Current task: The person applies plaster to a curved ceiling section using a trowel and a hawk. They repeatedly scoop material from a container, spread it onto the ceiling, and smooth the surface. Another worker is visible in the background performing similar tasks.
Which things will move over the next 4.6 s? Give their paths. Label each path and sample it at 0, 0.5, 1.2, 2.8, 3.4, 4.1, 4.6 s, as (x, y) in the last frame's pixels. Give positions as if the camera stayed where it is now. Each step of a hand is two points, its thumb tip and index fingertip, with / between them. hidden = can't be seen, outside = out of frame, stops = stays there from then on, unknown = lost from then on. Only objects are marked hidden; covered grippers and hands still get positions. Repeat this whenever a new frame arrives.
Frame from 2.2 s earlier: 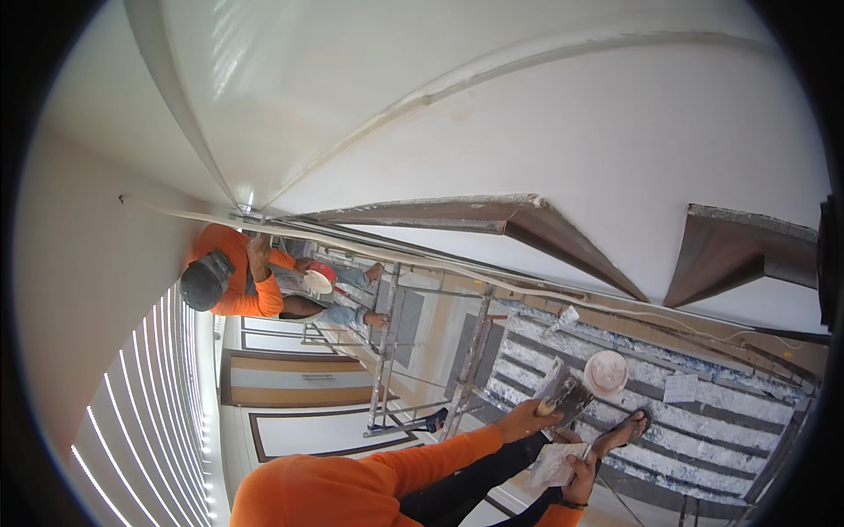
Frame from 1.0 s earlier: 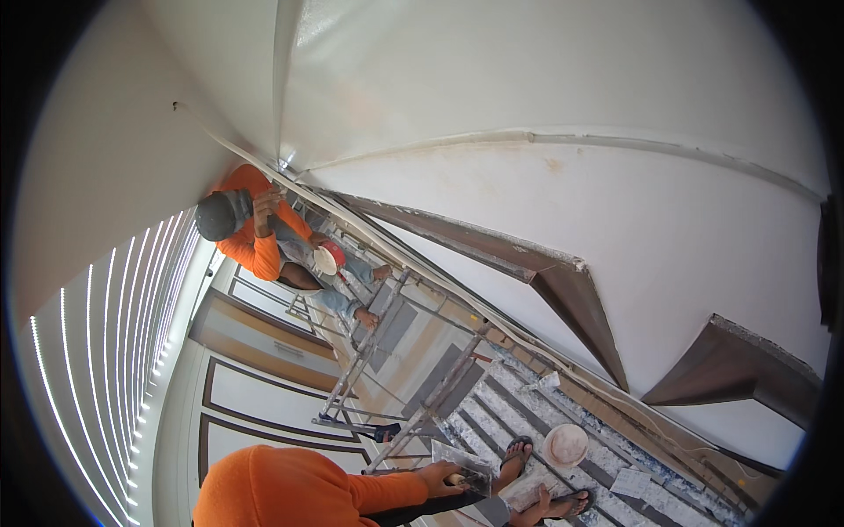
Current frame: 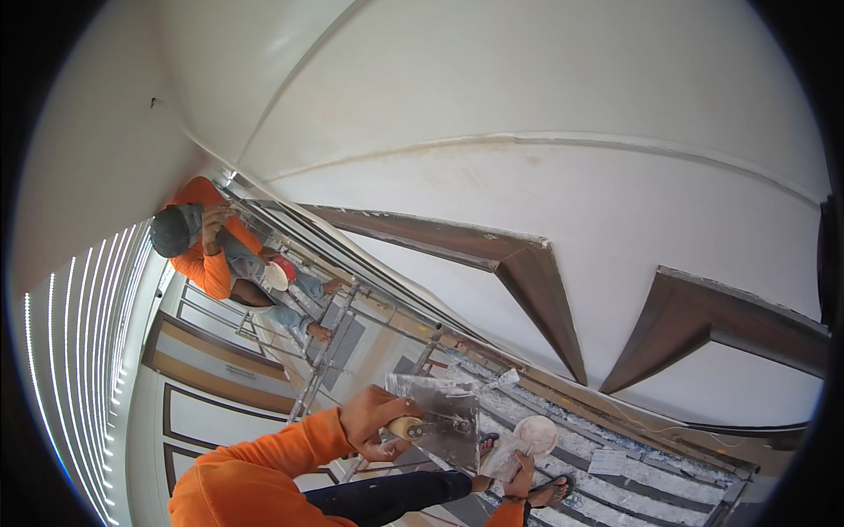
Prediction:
large steel trowel with wooden handle: (433, 422) (530, 426) (567, 416) (461, 365) (509, 386) (506, 405) (513, 405)
small square plaster-covered scraper: (505, 458) (541, 451) (610, 449) (571, 426) (569, 475) (563, 469) (559, 465)
left hand: (409, 445)/(422, 422) (495, 474)/(526, 440) (555, 445)/(578, 437) (478, 361)/(479, 343) (501, 383)/(501, 373) (522, 417)/(519, 411) (524, 420)/(524, 415)
right hand: (522, 453)/(519, 444) (554, 441)/(557, 431) (618, 440)/(624, 426) (578, 440)/(602, 411) (573, 477)/(576, 469) (560, 476)/(564, 467) (553, 476)/(548, 460)

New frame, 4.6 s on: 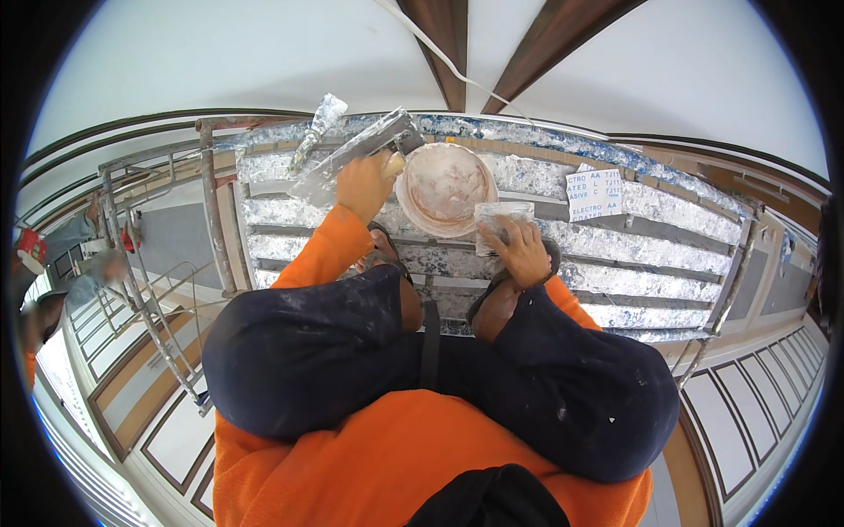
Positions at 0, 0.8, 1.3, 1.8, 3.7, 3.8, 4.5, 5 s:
large steel trowel with wooden handle: (356, 158) (365, 168) (364, 168) (364, 170) (355, 170) (334, 156) hidden hidden
small square plaster-covered scraper: (504, 227) (535, 199) (528, 204) (494, 252) (587, 194) (604, 174) hidden hidden
left hand: (392, 173)/(387, 166) (400, 178)/(390, 172) (400, 181)/(388, 172) (399, 184)/(389, 168) (375, 176)/(371, 172) (354, 169)/(351, 155) unknown
right hand: (504, 248)/(480, 225) (533, 240)/(535, 217) (527, 218)/(531, 203) (505, 271)/(496, 257) (561, 208)/(568, 172) (590, 197)/(599, 168) unknown

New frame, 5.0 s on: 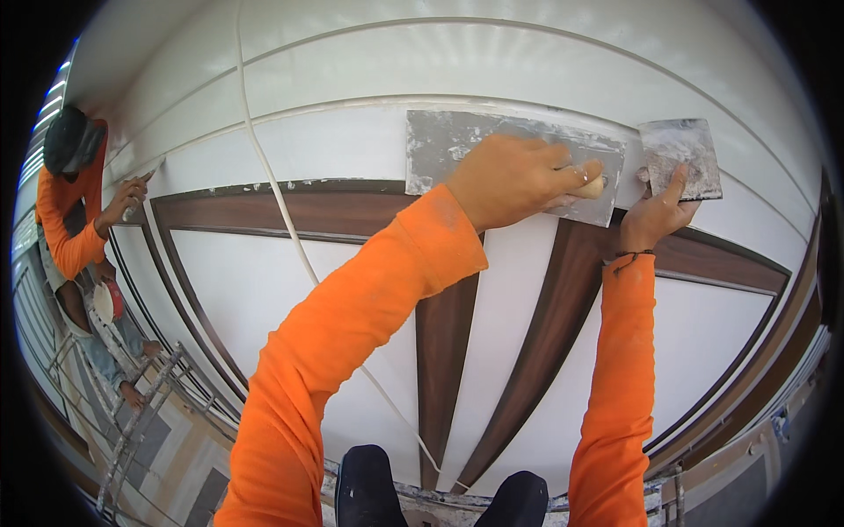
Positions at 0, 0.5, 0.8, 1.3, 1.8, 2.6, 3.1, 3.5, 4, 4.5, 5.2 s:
large steel trowel with wooden handle: (514, 165) (530, 158) stops
small square plaster-covered scraper: (681, 159) (677, 175) (678, 174) (677, 174) stops
left hand: (572, 194)/(592, 170) (591, 186)/(605, 162) (597, 185)/(610, 160) (598, 187)/(614, 158) (598, 185)/(614, 159) (597, 185)/(612, 159) (598, 187)/(611, 160) (598, 189)/(608, 161) (595, 191)/(606, 166) (596, 189)/(606, 165) (596, 186)/(609, 155)

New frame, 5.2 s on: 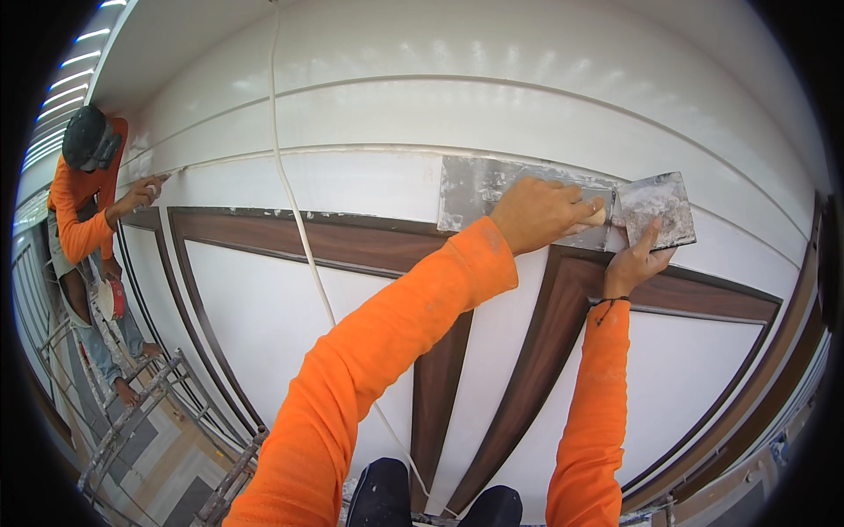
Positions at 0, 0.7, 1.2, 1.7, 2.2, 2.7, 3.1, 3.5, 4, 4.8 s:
left hand: (584, 229)/(596, 201) (584, 230)/(594, 204) (585, 230)/(598, 205) (571, 224)/(593, 199) (572, 227)/(586, 200) (588, 225)/(559, 195) (568, 227)/(546, 192) (557, 224)/(543, 190) (554, 223)/(541, 188) (560, 229)/(547, 195)

